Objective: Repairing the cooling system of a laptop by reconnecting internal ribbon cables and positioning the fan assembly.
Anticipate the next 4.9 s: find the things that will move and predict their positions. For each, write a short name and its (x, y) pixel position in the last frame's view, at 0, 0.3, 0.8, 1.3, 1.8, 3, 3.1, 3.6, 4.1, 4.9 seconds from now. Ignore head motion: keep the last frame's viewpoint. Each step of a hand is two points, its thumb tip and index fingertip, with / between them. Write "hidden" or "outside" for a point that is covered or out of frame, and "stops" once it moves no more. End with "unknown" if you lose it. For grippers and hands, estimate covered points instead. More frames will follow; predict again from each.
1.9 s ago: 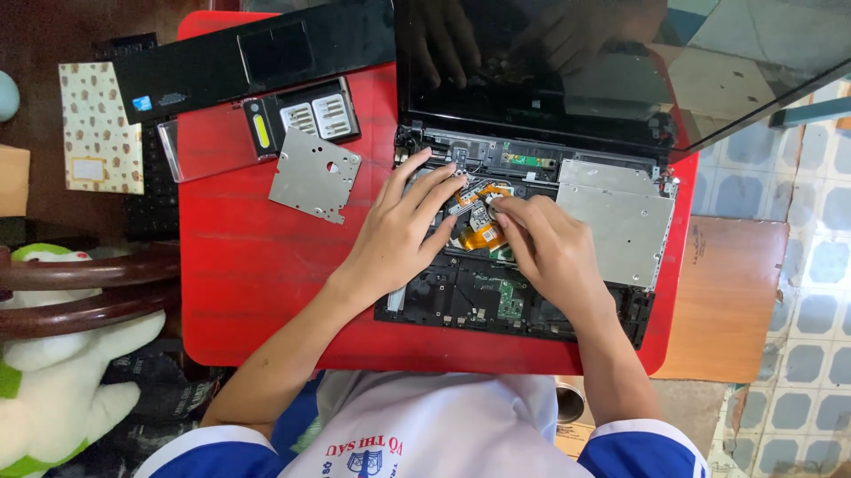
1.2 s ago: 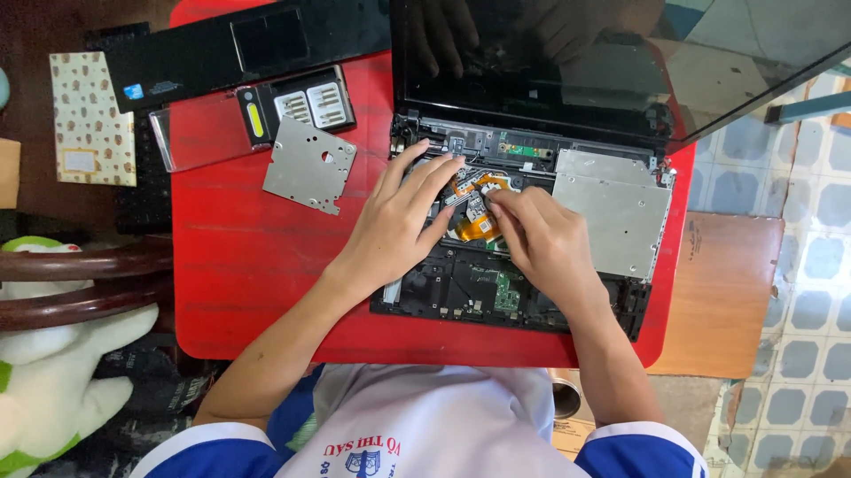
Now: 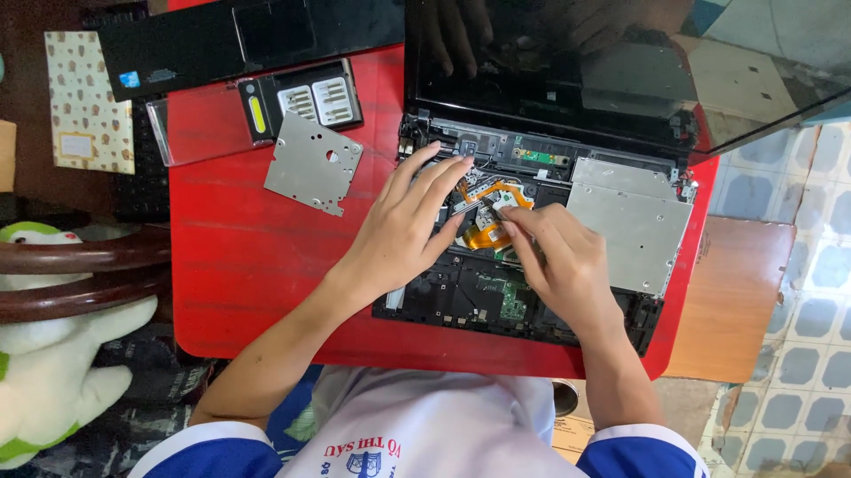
left hand: (460, 211)/(471, 162) (458, 212)/(471, 166) (460, 213)/(472, 171) (458, 211)/(471, 170) (457, 203)/(468, 168) (452, 197)/(466, 175) (453, 198)/(466, 175) (456, 204)/(467, 182) (455, 205)/(467, 184) (462, 213)/(472, 188)
right hand: (507, 221)/(499, 214) (509, 219)/(500, 212) (508, 216)/(501, 207) (508, 219)/(501, 208) (490, 201)/(492, 201) (482, 193)/(476, 178) (484, 193)/(478, 178) (491, 195)/(482, 181) (487, 196)/(477, 184) (492, 189)/(486, 176)

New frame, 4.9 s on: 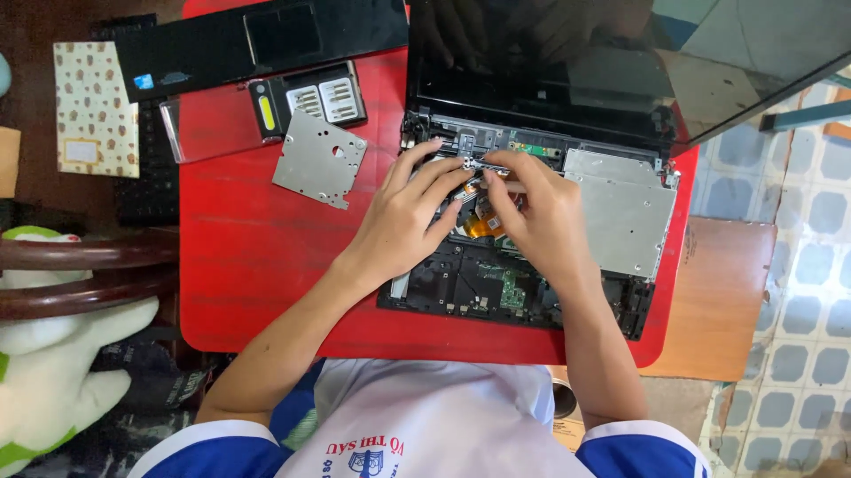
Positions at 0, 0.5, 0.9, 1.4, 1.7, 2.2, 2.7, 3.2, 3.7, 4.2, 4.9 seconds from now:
left hand: (461, 198)/(470, 174) (460, 198)/(469, 174) (460, 197)/(470, 175) (461, 195)/(469, 174) (460, 194)/(467, 175) (458, 194)/(465, 175) (456, 194)/(463, 171) (444, 183)/(457, 167) stops
right hand: (489, 174)/(484, 161) (489, 172)/(485, 161) (490, 174)/(486, 166) (487, 182)/(475, 168) (486, 184)/(471, 162) (486, 181)/(476, 163) (484, 182)/(471, 167) (483, 184)/(470, 170) (481, 183)/(472, 173) (470, 192)/(463, 185) (471, 194)/(460, 185)

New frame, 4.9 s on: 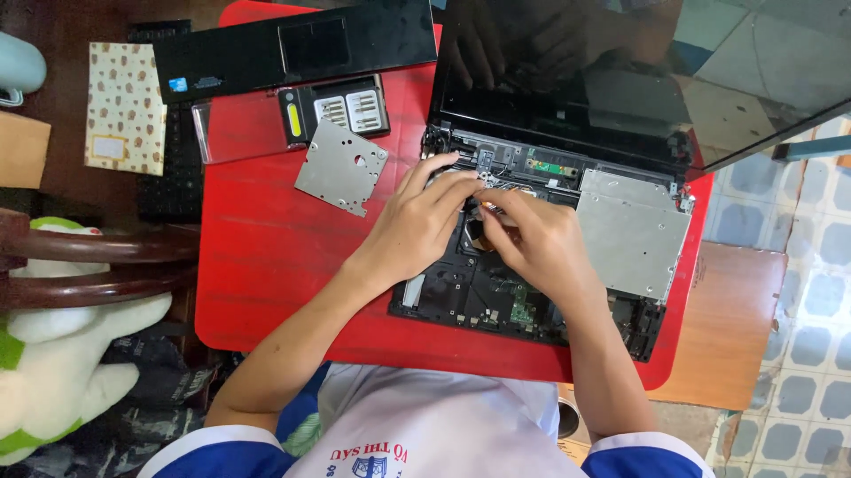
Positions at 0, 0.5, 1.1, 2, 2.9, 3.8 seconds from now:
fan assembly with orange ribbon cable: (487, 222) (505, 212) stops

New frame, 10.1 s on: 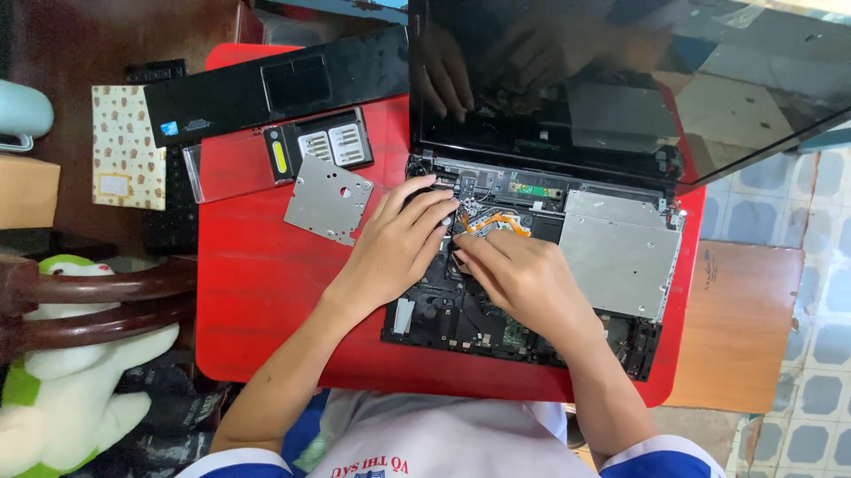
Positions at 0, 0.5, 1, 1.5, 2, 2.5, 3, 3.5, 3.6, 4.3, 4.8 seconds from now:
right hand: (469, 253)/(459, 245) (472, 249)/(453, 235) (470, 248)/(453, 238) (488, 233)/(474, 214) (474, 240)/(461, 222) (474, 239)/(460, 233) (470, 238)/(458, 224) stops

